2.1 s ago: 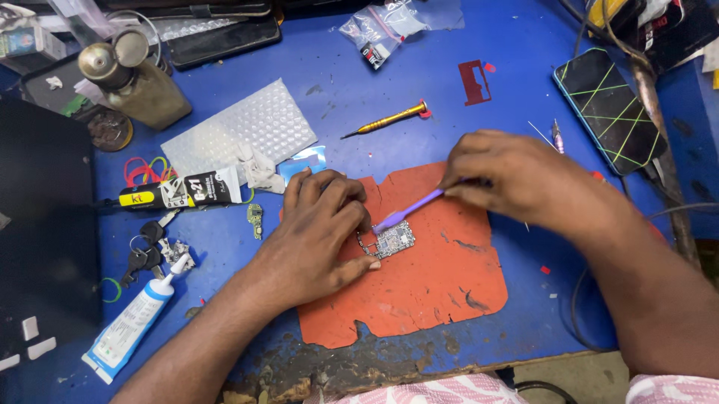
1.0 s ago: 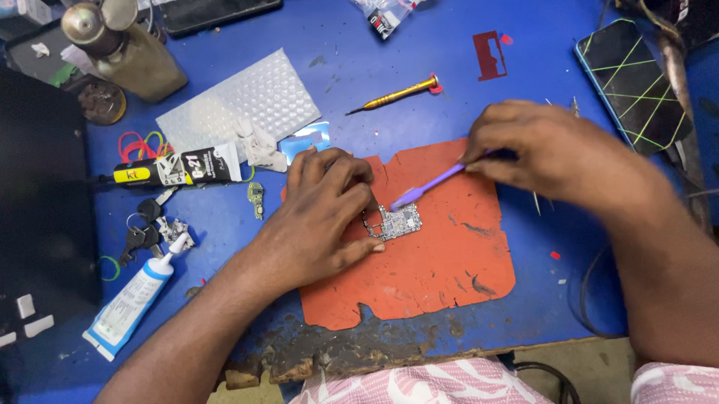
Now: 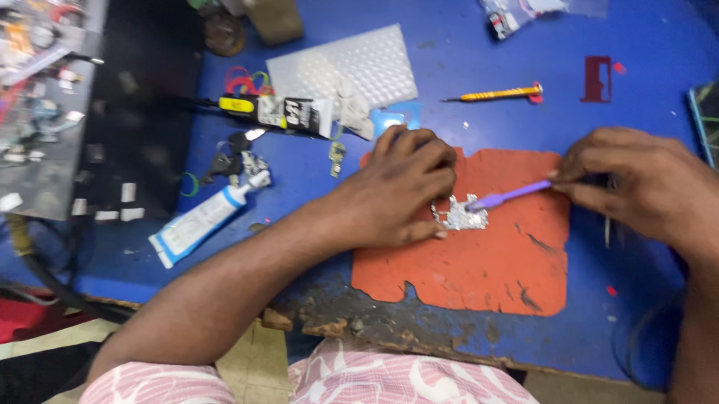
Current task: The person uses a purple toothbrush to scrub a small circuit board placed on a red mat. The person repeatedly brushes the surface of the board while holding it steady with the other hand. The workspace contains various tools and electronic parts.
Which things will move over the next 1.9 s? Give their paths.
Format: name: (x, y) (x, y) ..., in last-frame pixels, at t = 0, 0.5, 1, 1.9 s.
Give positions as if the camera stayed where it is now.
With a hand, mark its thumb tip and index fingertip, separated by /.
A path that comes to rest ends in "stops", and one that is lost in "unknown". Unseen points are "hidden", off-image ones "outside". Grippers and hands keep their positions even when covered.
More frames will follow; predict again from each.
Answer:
purple toothbrush: (521, 192) (476, 197) (496, 191) (505, 188)
right hand: (557, 191)/(558, 175) (534, 204)/(531, 188) (544, 195)/(542, 180) (555, 193)/(549, 175)

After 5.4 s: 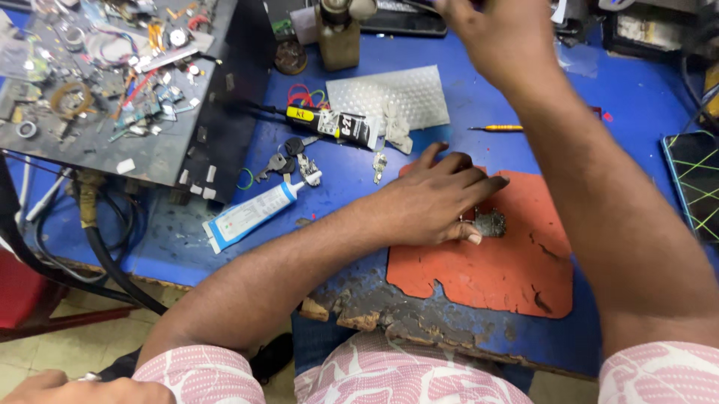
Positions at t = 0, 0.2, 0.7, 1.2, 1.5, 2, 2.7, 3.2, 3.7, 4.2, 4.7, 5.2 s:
purple toothbrush: (434, 8) (489, 24) (527, 226) (522, 230) (528, 231) (509, 229) (519, 225) (537, 236) (510, 240) (534, 229) (512, 227) (514, 222)
left hand: (473, 242)/(501, 180) (467, 231)/(492, 189) (450, 211)/(462, 200) (450, 215)/(470, 204) (447, 213)/(467, 202) (443, 213)/(464, 203) (439, 213)/(464, 204) (450, 218)/(467, 207) (439, 214)/(460, 205) (442, 223)/(473, 215) (457, 233)/(471, 221) (452, 233)/(467, 220)
right hand: (455, 1)/outside (519, 49)/(523, 45) (562, 229)/(563, 216) (560, 234)/(560, 218) (561, 235)/(562, 219) (553, 233)/(555, 220) (552, 235)/(554, 222) (564, 243)/(563, 227) (554, 248)/(553, 231) (566, 238)/(567, 225) (557, 230)/(556, 217) (545, 229)/(543, 217)

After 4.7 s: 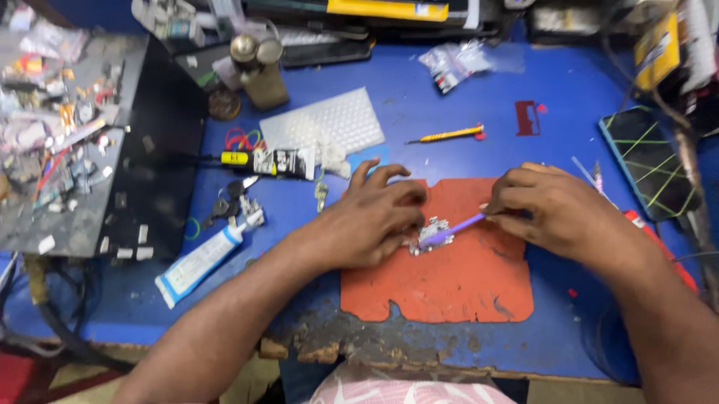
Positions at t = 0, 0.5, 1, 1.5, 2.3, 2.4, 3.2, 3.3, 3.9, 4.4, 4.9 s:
purple toothbrush: (461, 226) (460, 221) (463, 220) (443, 237) (449, 228) (442, 234) (465, 228) (439, 252) (446, 251) (472, 235) (444, 239)
small circuit board: (429, 236) (426, 238) (425, 243) (425, 246) stops
left hand: (404, 244)/(415, 230) (398, 245)/(411, 229) (390, 247)/(409, 233) (390, 242)/(402, 236) (383, 245)/(398, 238) (384, 245)/(396, 239) (384, 247)/(403, 238) stops
right hand: (503, 221)/(500, 208) (491, 222)/(486, 211) (493, 223)/(489, 210) (489, 232)/(486, 219) (488, 231)/(484, 218) (489, 234)/(485, 221) (493, 238)/(487, 223) (488, 250)/(481, 233) (490, 250)/(484, 234) (499, 235)/(493, 221) (491, 233)/(489, 222)

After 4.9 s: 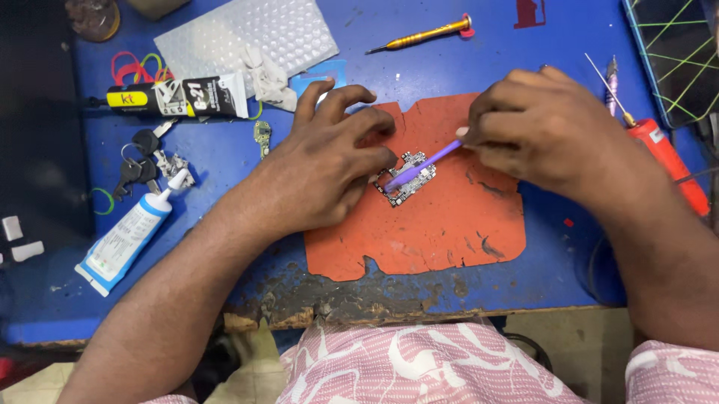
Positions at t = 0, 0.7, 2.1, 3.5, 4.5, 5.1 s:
purple toothbrush: (434, 159) (443, 154) (467, 150) (444, 146) (443, 156) (454, 157)
right hand: (491, 147)/(490, 134) (485, 149)/(483, 134) (500, 151)/(492, 134) (490, 148)/(492, 133) (499, 156)/(491, 138) (497, 161)/(491, 144)

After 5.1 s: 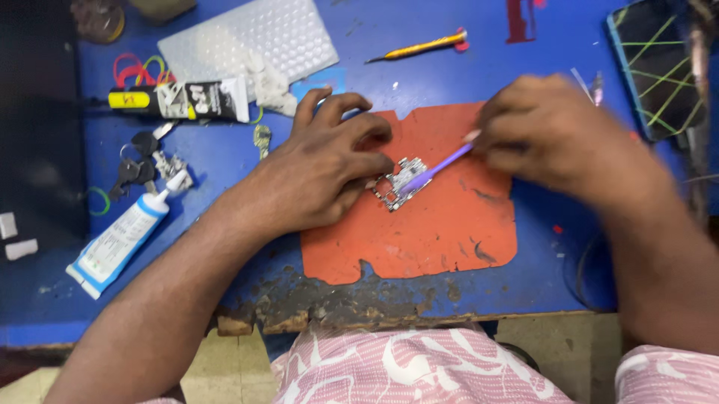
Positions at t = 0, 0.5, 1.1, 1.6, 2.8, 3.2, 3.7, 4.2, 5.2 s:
purple toothbrush: (444, 164) (424, 178) (429, 173) (440, 168) (459, 154) (452, 146) (427, 170) (447, 151) (436, 158)
right hand: (484, 168)/(478, 151) (476, 172)/(472, 157) (475, 170)/(473, 155) (485, 163)/(481, 149) (490, 157)/(486, 142) (486, 151)/(483, 136) (476, 166)/(472, 150) (485, 150)/(484, 135) (482, 153)/(478, 137)

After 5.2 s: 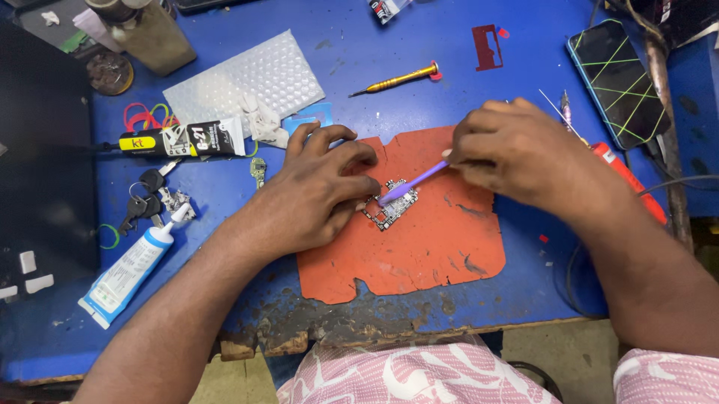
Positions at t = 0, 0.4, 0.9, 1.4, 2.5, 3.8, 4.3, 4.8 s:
purple toothbrush: (422, 178) (429, 173) (421, 182) (431, 177) (440, 165) (434, 169) (409, 196) (442, 171)
right hand: (465, 172)/(460, 157) (468, 169)/(465, 154) (461, 180)/(461, 168) (470, 173)/(465, 159) (471, 169)/(467, 157) (466, 170)/(462, 159) (455, 187)/(450, 175) (471, 174)/(464, 161)

